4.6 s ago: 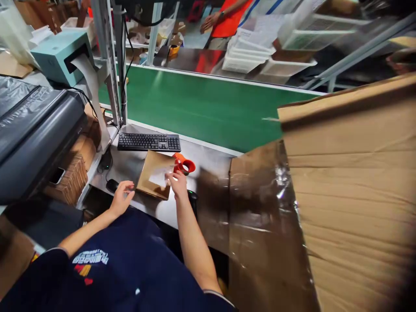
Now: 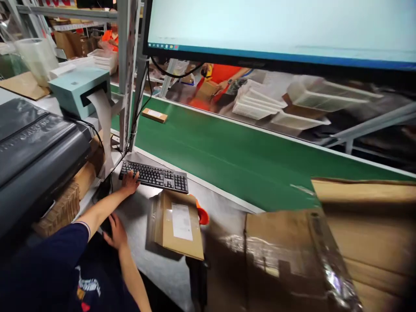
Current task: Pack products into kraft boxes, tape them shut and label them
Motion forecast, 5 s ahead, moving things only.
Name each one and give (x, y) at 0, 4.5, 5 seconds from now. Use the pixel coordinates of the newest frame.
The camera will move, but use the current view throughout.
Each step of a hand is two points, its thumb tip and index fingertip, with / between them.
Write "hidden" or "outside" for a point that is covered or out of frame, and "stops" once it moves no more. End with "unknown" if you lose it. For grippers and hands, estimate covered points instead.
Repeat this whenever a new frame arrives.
left hand: (138, 183)/(138, 173) (107, 210)/(111, 202) (133, 186)/(132, 176)

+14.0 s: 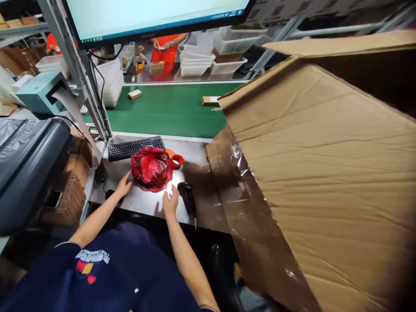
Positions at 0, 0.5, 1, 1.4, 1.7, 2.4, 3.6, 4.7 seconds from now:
red plastic bag: (152, 168) (153, 169) (152, 171) (152, 170) (154, 170) (155, 168) (156, 170) (161, 168)
black plastic parcel with label: hidden hidden hidden hidden hidden hidden (162, 163) (156, 175)
left hand: (131, 183)/(132, 175) (132, 179)/(133, 177) (149, 157)/(150, 150) (153, 147)/(155, 146) (152, 159)/(151, 156) (150, 163)/(151, 164) (147, 165)/(151, 158) (142, 183)/(141, 187)
right hand: (166, 191)/(170, 184) (167, 188)/(161, 185) (155, 160)/(155, 157) (158, 161)/(158, 155) (160, 162)/(158, 160) (161, 168)/(156, 164) (163, 170)/(166, 155) (175, 172)/(173, 159)

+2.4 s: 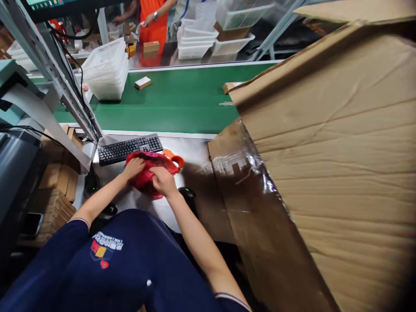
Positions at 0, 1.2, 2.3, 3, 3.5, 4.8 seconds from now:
black plastic parcel with label: hidden (157, 168) (150, 188) (154, 177) (154, 177) (146, 180)
clear bubble wrap: hidden hidden (154, 174) (154, 174) (154, 174) (131, 157)
left hand: (143, 168)/(144, 168) (140, 171)/(144, 163) (134, 195)/(134, 199) (152, 171)/(157, 168) (140, 167)/(145, 165) (123, 157)/(123, 156)
right hand: (156, 175)/(150, 170) (159, 176)/(161, 158) (172, 180)/(170, 164) (162, 174)/(162, 174) (166, 176)/(164, 165) (154, 197)/(146, 195)

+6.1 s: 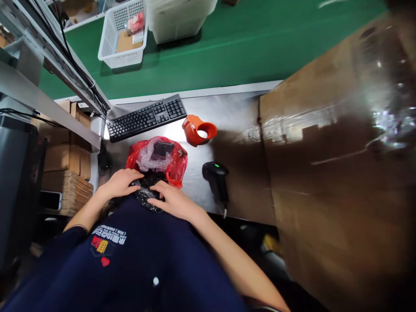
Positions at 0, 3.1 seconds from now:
black plastic parcel with label: (147, 191) (100, 138)
left hand: (140, 185)/(145, 179) (110, 151)/(116, 152)
right hand: (149, 199)/(148, 190) (156, 56)/(158, 93)

